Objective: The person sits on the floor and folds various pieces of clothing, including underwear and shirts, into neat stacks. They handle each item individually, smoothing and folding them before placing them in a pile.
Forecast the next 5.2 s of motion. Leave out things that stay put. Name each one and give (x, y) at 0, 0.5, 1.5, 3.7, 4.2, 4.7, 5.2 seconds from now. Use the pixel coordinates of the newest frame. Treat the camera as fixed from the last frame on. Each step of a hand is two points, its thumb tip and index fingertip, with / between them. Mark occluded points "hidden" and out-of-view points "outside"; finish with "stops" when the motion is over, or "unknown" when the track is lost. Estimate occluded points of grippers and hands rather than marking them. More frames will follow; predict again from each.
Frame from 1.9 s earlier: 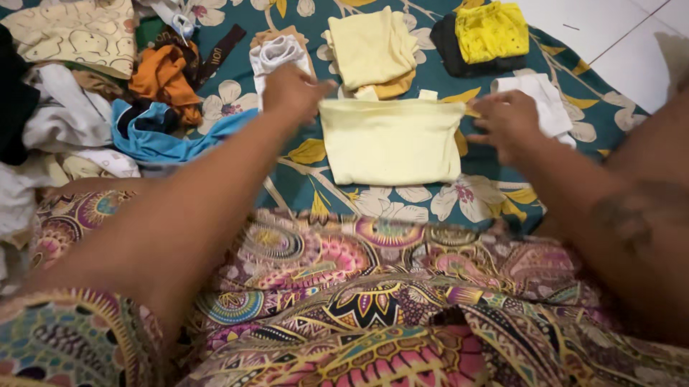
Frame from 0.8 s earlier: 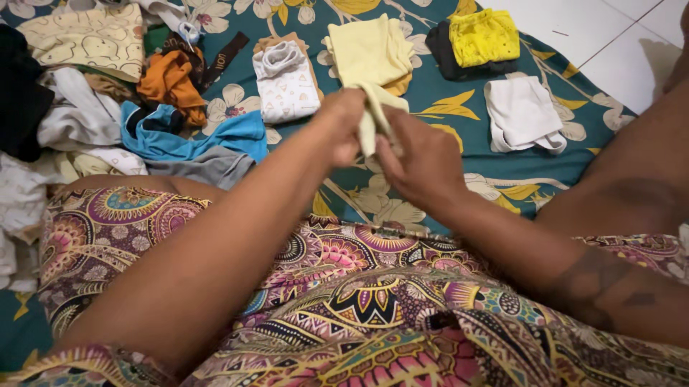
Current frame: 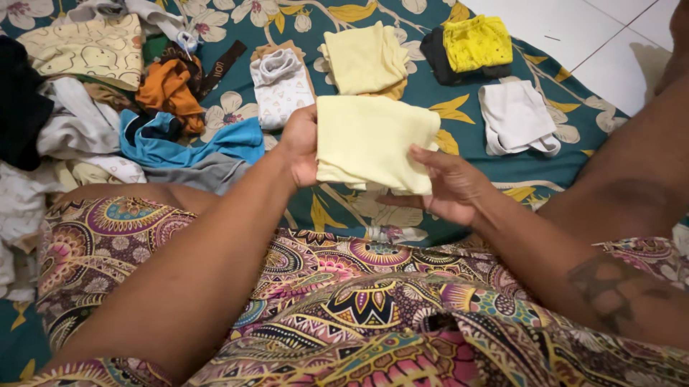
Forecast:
pale yellow tank top: (376, 143) (400, 148) (509, 108) (517, 114) stops
blue sleeveless shirt with black trim: (188, 146) (188, 146) (188, 146) (188, 146) (188, 146) (188, 146) (254, 163)
left hand: (336, 104)/(373, 109) (346, 95)/(383, 122) (354, 122)/(358, 138) outside (209, 10)/(173, 9) (143, 80)/(111, 87) (284, 126)/(263, 136)
right hand: (416, 148)/(393, 141) (441, 137)/(428, 128) (531, 134)/(531, 127) outside unknown

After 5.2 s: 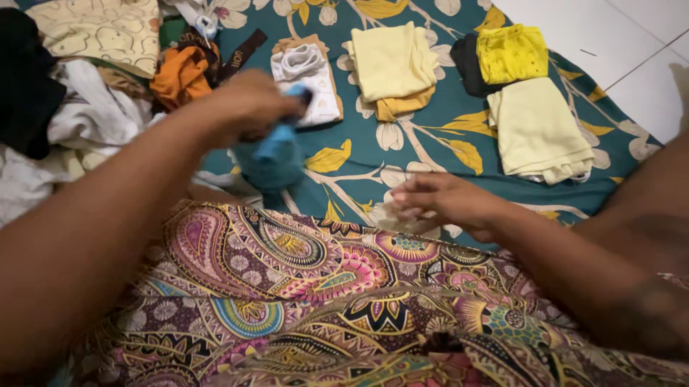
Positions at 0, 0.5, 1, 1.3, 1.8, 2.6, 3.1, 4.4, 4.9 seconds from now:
blue sleeveless shirt with black trim: (271, 153) (406, 146) (411, 171) (405, 172) (410, 153) (399, 170) (403, 164) (461, 102) (437, 121)
left hand: (301, 118)/(280, 126) (386, 69)/(387, 87) (349, 141)/(349, 144) (354, 154)/(348, 164) (320, 119)/(330, 122) (325, 161)/(315, 166) (336, 160)/(338, 155) (332, 42)/(346, 7) (316, 51)/(324, 45)
right hand: (397, 198)/(393, 195) (432, 171)/(424, 162) (445, 160)/(433, 174) (433, 169)/(426, 168) (465, 141)/(439, 147) (468, 197)/(462, 189) (458, 192)/(466, 182) (597, 43)/(612, 45) (573, 74)/(564, 67)

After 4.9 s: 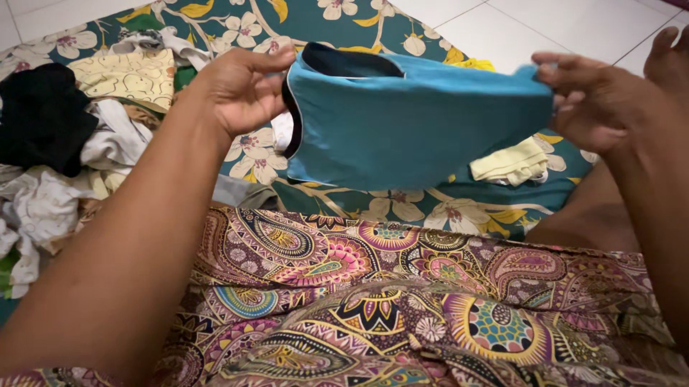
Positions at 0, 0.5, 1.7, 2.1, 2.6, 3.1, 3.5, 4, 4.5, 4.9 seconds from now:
blue sleeveless shirt with black trim: (409, 120) (400, 156) (369, 157) (370, 163) (373, 161) (372, 163) (373, 145) stops
left hand: (288, 54)/(297, 48) (297, 111)/(291, 113) (302, 183)/(278, 183) (300, 202)/(278, 205) (294, 198)/(278, 205) (281, 168)/(291, 174) (280, 113)/(284, 117) (305, 130)/(281, 129) (291, 120)/(286, 122) (284, 128)/(283, 123)
right hand: (543, 71)/(535, 65) (525, 112)/(520, 121) (435, 196)/(450, 184) (444, 204)/(459, 195) (452, 212)/(460, 193) (466, 181)/(463, 177) (469, 123)/(467, 121) (436, 145)/(451, 144) (452, 138)/(448, 123) (460, 141)/(453, 126)

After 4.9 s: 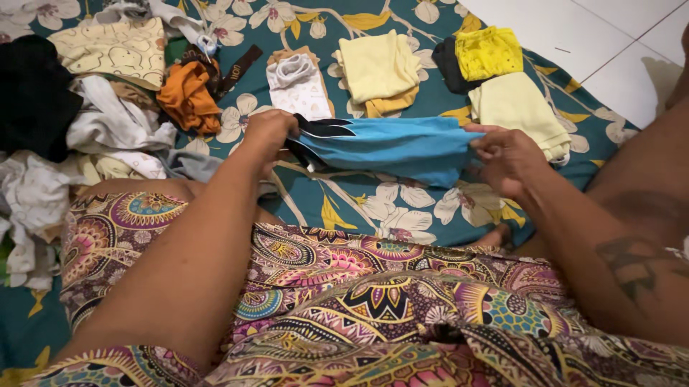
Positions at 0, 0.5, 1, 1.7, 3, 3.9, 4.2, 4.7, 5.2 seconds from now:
blue sleeveless shirt with black trim: (385, 146) (387, 138) (391, 141) (377, 165) (427, 164) (429, 163) (429, 163) (447, 168) (429, 149)
left hand: (297, 129)/(296, 124) (297, 109)/(296, 111) (338, 145)/(310, 141) (329, 155)/(308, 159) (391, 158)/(384, 127) (396, 214)/(400, 176) (400, 220)/(402, 177) (407, 187)/(411, 167) (395, 162)/(382, 139)
right hand: (475, 142)/(468, 127) (473, 107)/(482, 105) (445, 157)/(481, 149) (422, 164)/(452, 119) (376, 194)/(395, 158) (419, 159)/(443, 117) (411, 180)/(426, 139) (435, 181)/(400, 138) (426, 141)/(437, 127)

